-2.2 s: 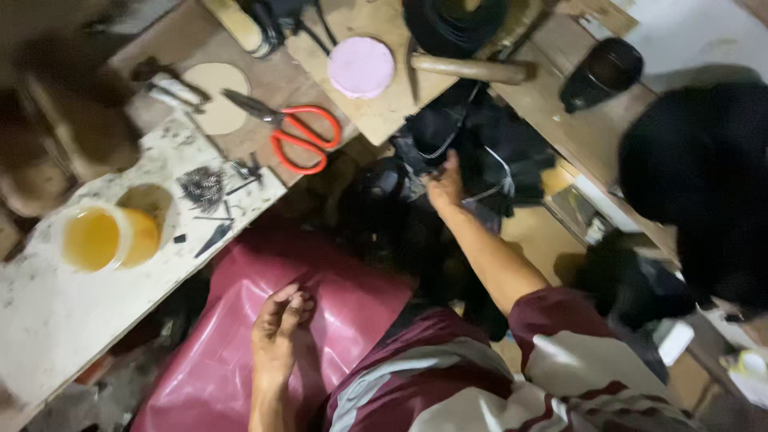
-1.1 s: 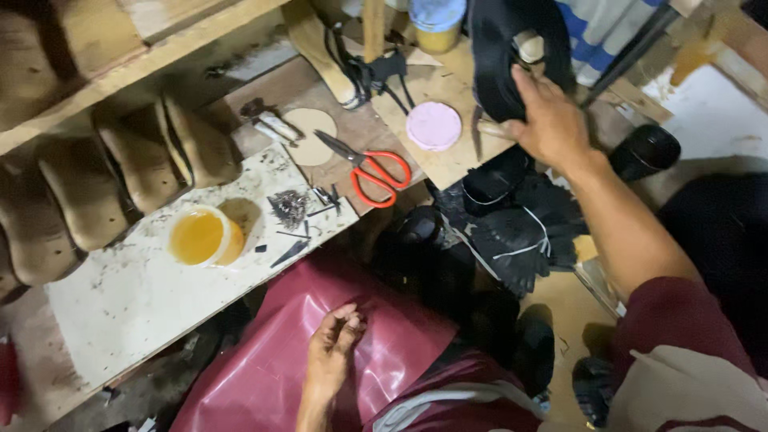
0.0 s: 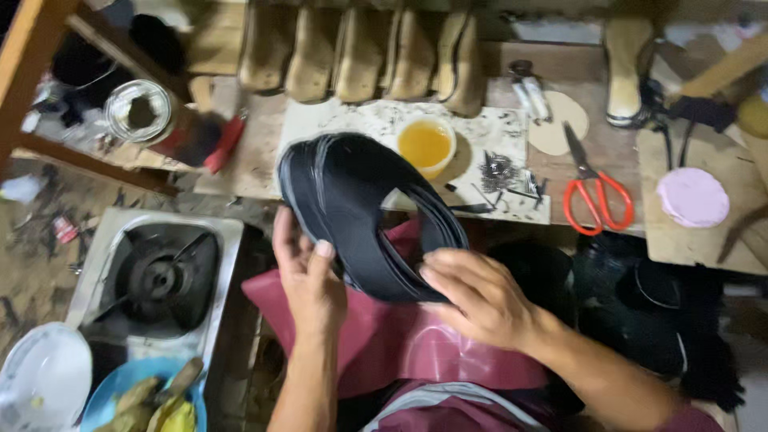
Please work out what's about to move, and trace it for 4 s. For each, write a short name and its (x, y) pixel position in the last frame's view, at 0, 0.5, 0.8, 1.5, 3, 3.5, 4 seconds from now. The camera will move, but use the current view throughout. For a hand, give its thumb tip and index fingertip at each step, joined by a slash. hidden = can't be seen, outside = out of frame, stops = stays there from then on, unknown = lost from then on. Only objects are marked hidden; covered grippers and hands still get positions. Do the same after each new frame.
stack of black shoe uppers: (366, 214) (297, 132) stops
black shoe upper: hidden hidden hidden (308, 274) (369, 306) (370, 300) (349, 286)
left hand: (326, 246)/(288, 207) (355, 232)/(329, 194) (363, 230)/(346, 192) (342, 255)/(339, 247) (409, 263)/(390, 274) (405, 279)/(398, 255) (389, 277)/(385, 246)
right hand: (436, 307)/(431, 271) (371, 216)/(361, 181) (422, 256)/(420, 225) (441, 255)/(438, 228) (426, 255)/(417, 229) (423, 259)/(415, 232) (426, 174)/(433, 137)

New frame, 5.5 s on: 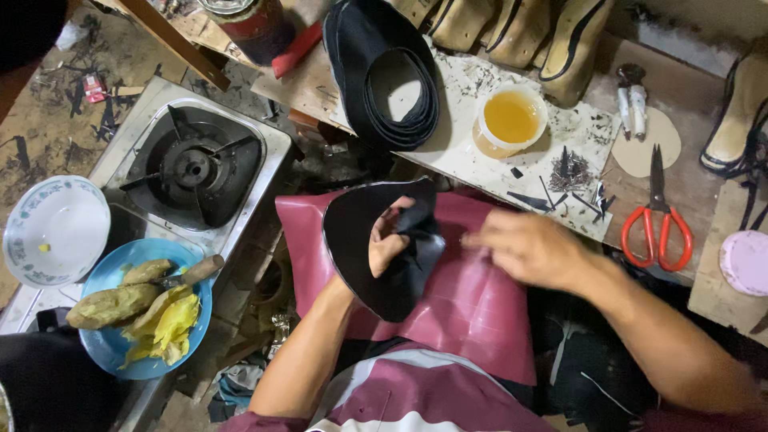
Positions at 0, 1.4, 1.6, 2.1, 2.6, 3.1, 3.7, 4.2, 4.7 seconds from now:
black shoe upper: (378, 248) (384, 271) (379, 266) (358, 252) (383, 284) (415, 282) (375, 281) (347, 235) (353, 234)
left hand: (407, 243)/(411, 204) (417, 233)/(424, 196) (419, 221)/(422, 190) (396, 216)/(384, 180) (414, 238)/(406, 219) (427, 249)/(396, 211) (411, 232)/(411, 224) (399, 211)/(405, 217) (414, 206)/(421, 215)
right hand: (490, 254)/(467, 241) (469, 266)/(439, 251) (469, 269)/(440, 240) (482, 252)/(462, 235) (433, 244)/(446, 200) (442, 234)/(459, 190) (492, 132)/(518, 96) (522, 124)/(541, 114) (475, 206)/(473, 181)

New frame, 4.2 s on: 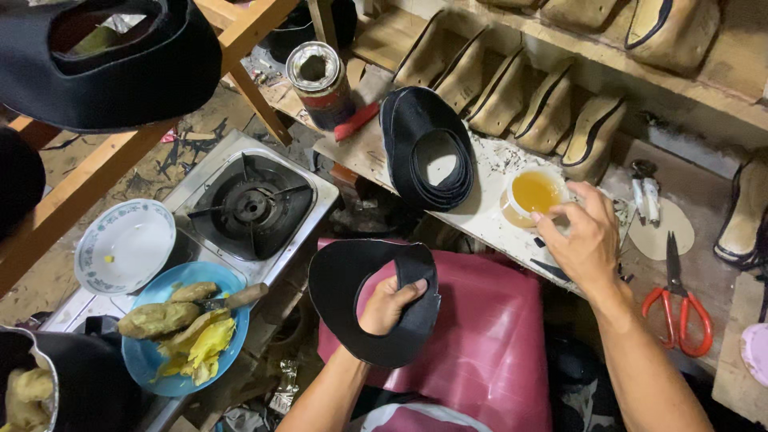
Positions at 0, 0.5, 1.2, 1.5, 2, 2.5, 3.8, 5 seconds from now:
black shoe upper: (374, 300) (382, 300) (397, 329) (411, 334) (419, 317) (400, 335) (410, 331) (394, 318)
left hand: (424, 284)/(428, 290) (438, 281)/(444, 289) (445, 286)/(455, 304) (447, 283)/(457, 297) (421, 272)/(420, 254) (414, 262)/(427, 266) (436, 276)/(446, 272) (427, 293)/(435, 298)
right hand: (536, 220)/(553, 213) (494, 288)/(492, 266) (492, 315)/(467, 295) (493, 324)/(470, 305) (517, 256)/(509, 241) (514, 239)/(523, 239) (483, 316)/(466, 301) (521, 246)/(531, 234)

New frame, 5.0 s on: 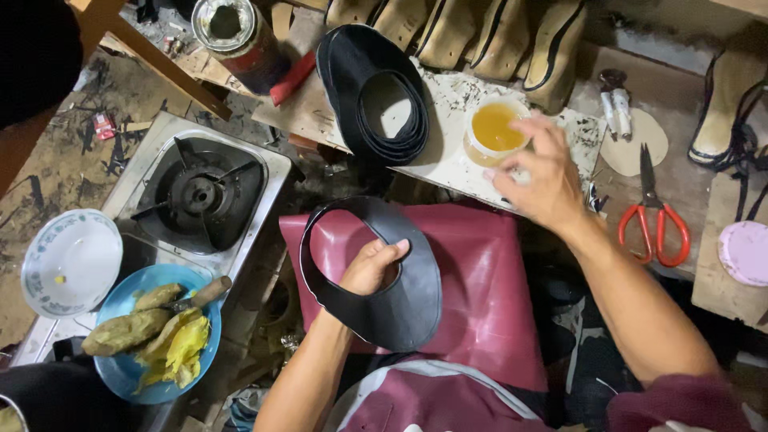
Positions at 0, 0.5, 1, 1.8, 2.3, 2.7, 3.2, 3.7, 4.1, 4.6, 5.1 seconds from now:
black shoe upper: (374, 274) (379, 268) (376, 256) (353, 259) (356, 285) (344, 280) (352, 287) (340, 278) (367, 268) (395, 279) (400, 270)
left hand: (403, 243)/(412, 246) (413, 238)/(428, 243) (402, 224)/(417, 228) (398, 232)/(414, 246) (402, 248)/(413, 246) (387, 243)/(398, 237) (402, 251)/(414, 244) (359, 220)/(379, 218) (371, 226)/(394, 233) (414, 251)/(402, 285) (414, 243)/(431, 263)
right hand: (490, 178)/(498, 164) (465, 271)/(443, 263) (451, 275)/(447, 233) (463, 277)/(438, 264) (475, 178)/(488, 147) (483, 178)/(495, 175) (458, 254)/(432, 241) (484, 235)/(461, 228) (489, 166)/(506, 136) (455, 257)/(436, 238) (454, 265)/(448, 236)

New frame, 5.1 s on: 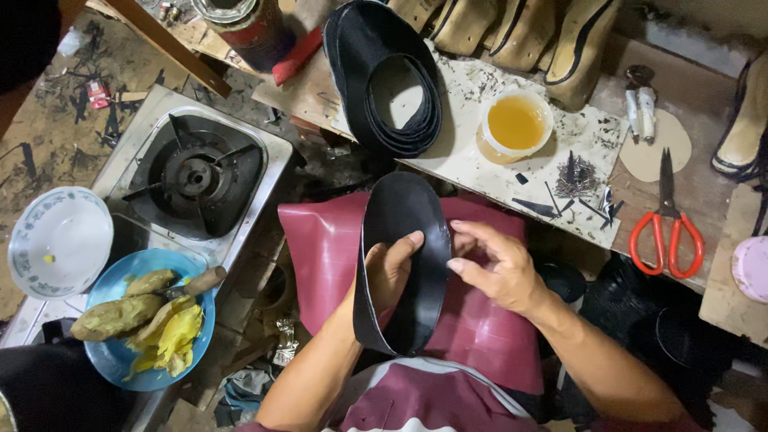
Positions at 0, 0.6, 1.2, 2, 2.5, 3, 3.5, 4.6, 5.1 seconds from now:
black shoe upper: (403, 264) (391, 262) (404, 239) (391, 226) (386, 213) (378, 249) (504, 316) hidden hidden
left hand: (418, 238)/(434, 258) (419, 239)/(413, 267) (427, 236)/(418, 252) (423, 226)/(435, 228) (423, 217)/(437, 213) (427, 239)/(438, 236) (465, 340)/(472, 326) (456, 356)/(461, 349) (508, 412)/(523, 391)
right hand: (457, 262)/(453, 232) (466, 264)/(444, 253) (458, 243)/(457, 204) (462, 248)/(449, 226) (456, 268)/(441, 268) (427, 333)/(479, 271) (528, 400)/(576, 358) (542, 301)/(586, 333) (499, 292)/(547, 285)

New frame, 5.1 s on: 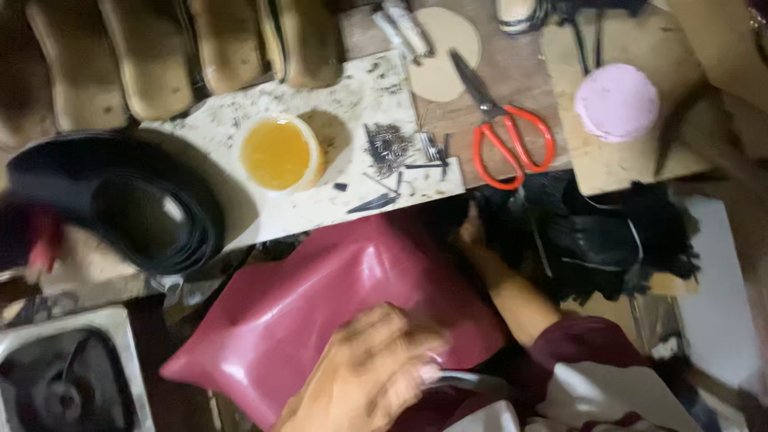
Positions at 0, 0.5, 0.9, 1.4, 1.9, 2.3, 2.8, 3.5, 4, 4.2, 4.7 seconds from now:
black shoe upper: hidden hidden hidden (212, 195) (320, 296) (297, 314) (305, 321) (307, 299) (280, 296) (270, 279) (267, 266)
right hand: (434, 212)/(468, 176) (456, 214)/(460, 178) (477, 193)/(477, 164) (406, 197)/(395, 172) (342, 219)/(325, 188) (343, 248)/(324, 221) (334, 242)/(317, 212) (321, 217)/(309, 183) (311, 115)/(297, 72) (328, 163)/(315, 141) (339, 208)/(298, 222)

